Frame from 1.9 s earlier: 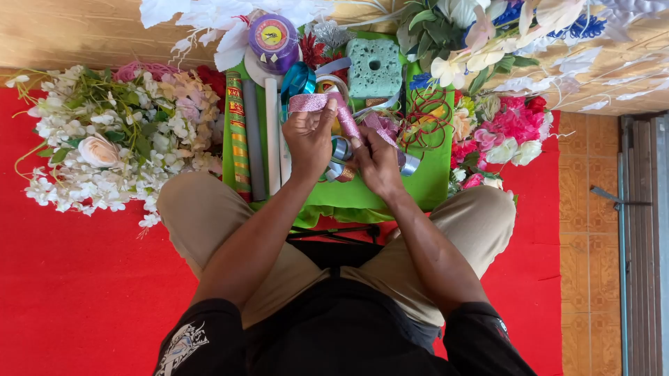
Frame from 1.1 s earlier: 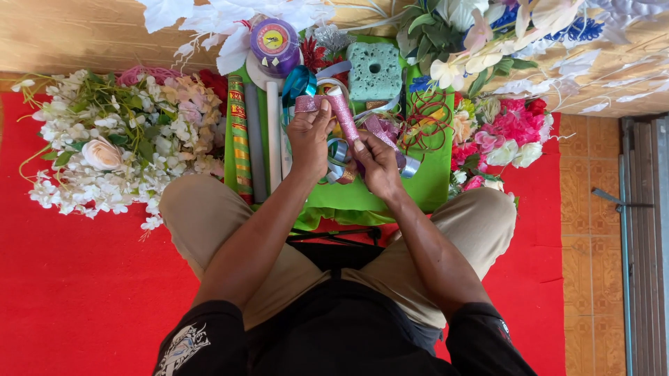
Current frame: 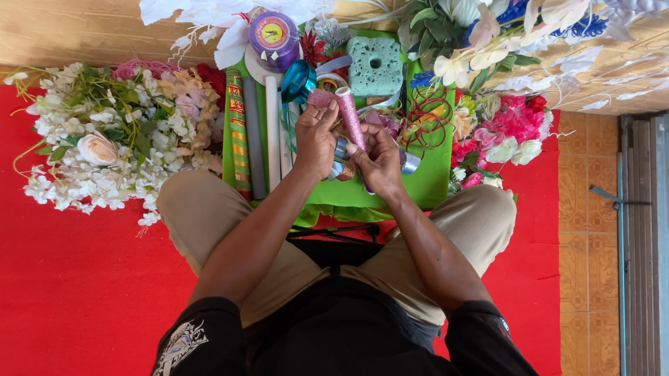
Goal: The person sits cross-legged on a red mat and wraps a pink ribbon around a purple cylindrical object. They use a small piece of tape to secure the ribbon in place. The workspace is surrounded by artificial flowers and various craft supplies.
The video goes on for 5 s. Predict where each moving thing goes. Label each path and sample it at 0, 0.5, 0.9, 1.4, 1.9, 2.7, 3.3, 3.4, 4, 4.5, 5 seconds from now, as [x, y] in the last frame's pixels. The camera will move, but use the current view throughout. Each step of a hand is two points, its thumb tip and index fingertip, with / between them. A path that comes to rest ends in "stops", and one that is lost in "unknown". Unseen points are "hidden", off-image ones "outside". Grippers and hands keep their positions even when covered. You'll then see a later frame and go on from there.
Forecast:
purple wrapped tube: [356, 140] [357, 141] [358, 143] [357, 144] [360, 144] [360, 136] [360, 135] [360, 135] [361, 146] [346, 126] [305, 103]
pink glitter ribbon: [329, 101] [334, 101] [338, 103] [346, 110] [354, 117] [356, 119] [355, 122] [354, 123] [352, 125] [333, 109] [283, 88]
left hand: [337, 104]/[334, 96] [342, 106]/[338, 98] [341, 107]/[339, 102] [342, 108]/[342, 106] [341, 108]/[323, 96] [349, 113]/[344, 100] [344, 112]/[351, 101] [342, 113]/[349, 103] [341, 111]/[351, 102] [319, 94]/[326, 88] [252, 71]/[260, 62]
right hand: [349, 145]/[355, 127] [358, 141]/[352, 130] [350, 146]/[355, 129] [357, 142]/[353, 130] [359, 142]/[353, 130] [355, 141]/[359, 127] [356, 142]/[360, 129] [355, 143]/[358, 130] [358, 147]/[352, 135] [378, 137]/[363, 122] [387, 130]/[373, 125]

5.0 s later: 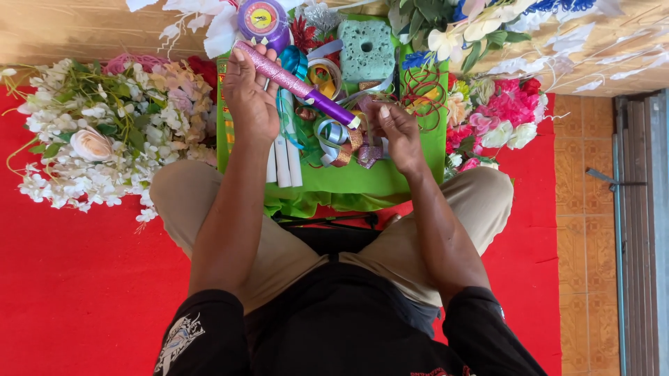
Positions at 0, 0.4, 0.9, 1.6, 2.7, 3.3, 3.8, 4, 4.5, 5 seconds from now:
purple wrapped tube: [297, 87] [269, 93] [274, 98] [267, 99] [274, 103] [282, 99] [310, 115] [318, 122] [328, 131] [326, 133]
pink glitter ribbon: [274, 71] [249, 75] [258, 80] [253, 83] [259, 81] [271, 82] [299, 97] [307, 104] [319, 115] [322, 115]
left hand: [241, 54]/[249, 46] [217, 53]/[229, 50] [237, 57]/[246, 53] [224, 50]/[233, 50] [228, 49]/[246, 43] [238, 52]/[267, 47] [271, 70]/[293, 65] [285, 76]/[306, 71] [298, 94]/[320, 86] [311, 100]/[324, 91]
right hand: [380, 111]/[366, 108] [376, 116]/[367, 112] [358, 123]/[353, 117] [265, 51]/[260, 45] [251, 38]/[257, 34] [284, 49]/[285, 53] [329, 113]/[326, 118] [338, 120]/[333, 123] [359, 103]/[355, 106] [339, 94]/[335, 100]

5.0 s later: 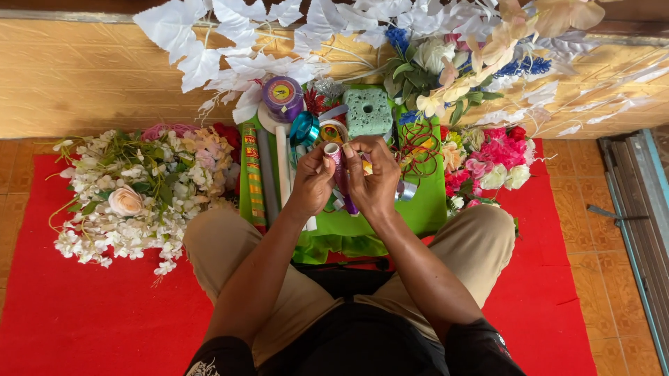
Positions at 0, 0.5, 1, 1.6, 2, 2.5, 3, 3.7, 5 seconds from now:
purple wrapped tube: [341, 180] [342, 179] [337, 172] [337, 170] [335, 173] [314, 156] [341, 148] [338, 174] [333, 179]
pink glitter ribbon: [337, 165] [338, 165] [333, 159] [333, 161] [324, 160] [297, 145] [321, 142] [294, 191] [295, 176]
left hand: [328, 154]/[338, 145] [332, 157]/[343, 150] [327, 154]/[339, 145] [325, 154]/[341, 145] [298, 138]/[321, 126] [264, 133]/[277, 119] [290, 129]/[293, 129] [356, 178]/[358, 155] [359, 183]/[364, 172]
right hand: [352, 147]/[349, 152] [348, 154]/[347, 155] [339, 168]/[346, 147] [338, 169]/[340, 150] [350, 182]/[341, 167] [361, 184]/[351, 176] [397, 158]/[386, 160] [396, 161]/[371, 156] [389, 159]/[384, 158]

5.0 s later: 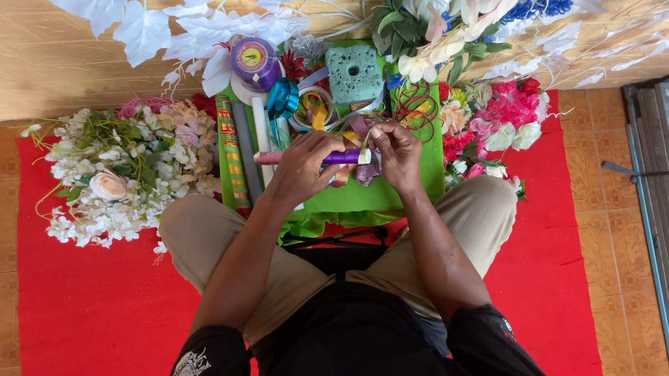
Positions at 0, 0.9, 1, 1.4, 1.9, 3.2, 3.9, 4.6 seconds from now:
purple wrapped tube: [311, 158] [308, 144] [309, 143] [314, 147] [316, 151] [318, 148] [314, 159] [324, 163]
pink glitter ribbon: [269, 158] hidden hidden hidden [273, 189] hidden [323, 198] [335, 190]
thin gold ribbon: [367, 139] [353, 128] [352, 128] [352, 138] [352, 137] [346, 136] [322, 124] [301, 114]
left hand: [341, 160]/[345, 148] [327, 144]/[316, 128] [329, 144]/[315, 127] [333, 147]/[318, 134] [339, 146]/[320, 139] [336, 145]/[332, 136] [319, 129]/[312, 112] [306, 125]/[303, 111]
right hand: [375, 131]/[370, 129] [368, 135]/[362, 141] [365, 137]/[359, 145] [358, 147]/[354, 154] [351, 151]/[346, 154] [350, 144]/[346, 150] [325, 185]/[331, 156] [330, 178]/[327, 156]

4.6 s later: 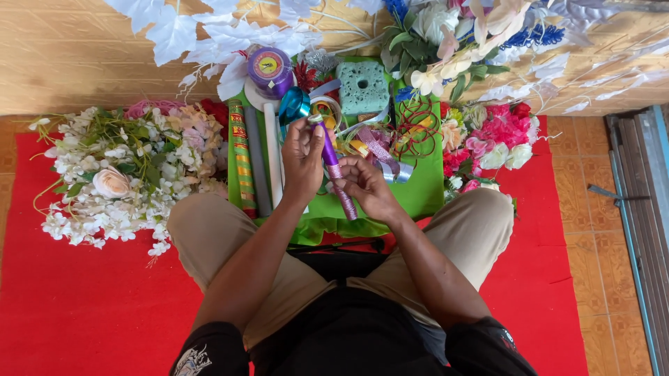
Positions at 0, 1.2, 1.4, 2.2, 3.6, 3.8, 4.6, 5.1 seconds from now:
purple wrapped tube: [333, 168] [353, 163] [354, 162] [358, 163] [356, 162] [359, 170] [360, 162] [360, 172]
pink glitter ribbon: [343, 194] [358, 172] hidden hidden hidden [374, 205] stops
thin gold ribbon: [315, 120] [326, 131] [326, 134] [328, 132] [328, 133] [331, 130] stops
left hand: [319, 130]/[316, 118] [323, 134]/[328, 122] [325, 132]/[324, 132] [328, 134]/[324, 133] [331, 135]/[331, 134] [332, 134]/[330, 132] [336, 136]/[333, 140] [342, 142]/[340, 145]
right hand: [337, 183]/[336, 162] [351, 167]/[348, 159] [356, 166]/[350, 157] [350, 170]/[353, 160] [355, 165]/[353, 155] [356, 168]/[351, 158] [356, 165]/[355, 151] [359, 167]/[349, 155]

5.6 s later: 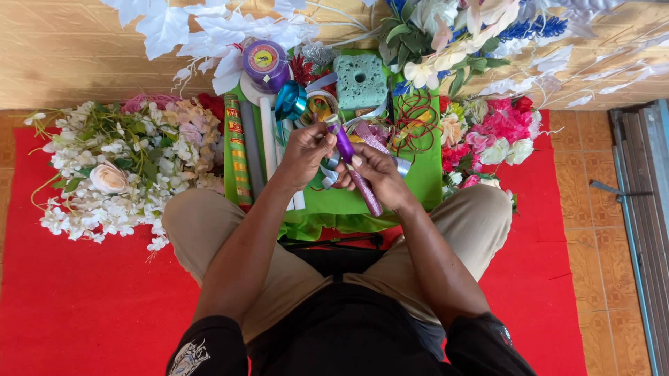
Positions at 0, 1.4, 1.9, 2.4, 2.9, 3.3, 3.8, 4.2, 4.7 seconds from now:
purple wrapped tube: [353, 166] [355, 144] [354, 150] [351, 147] [350, 138] [352, 140] [351, 145] [329, 97] outside
pink glitter ribbon: [367, 194] [365, 152] [363, 162] [358, 155] [362, 150] [363, 151] [358, 155] [358, 108] outside
thin gold ribbon: [328, 124] [330, 119] [326, 117] [322, 114] [324, 110] [328, 113] [327, 117] [283, 78] [295, 78]
left hand: [335, 135]/[337, 140] [334, 131]/[334, 133] [335, 134]/[336, 130] [335, 130]/[337, 131] [330, 128]/[332, 120] [334, 133]/[335, 117] [335, 140]/[341, 120] [291, 91]/[301, 81] outside
right hand: [355, 160]/[339, 150] [359, 158]/[357, 146] [360, 159]/[352, 148] [354, 165]/[349, 150] [360, 156]/[360, 143] [362, 156]/[359, 143] [362, 161]/[353, 156] [400, 122]/[376, 122] [343, 128]/[335, 131]

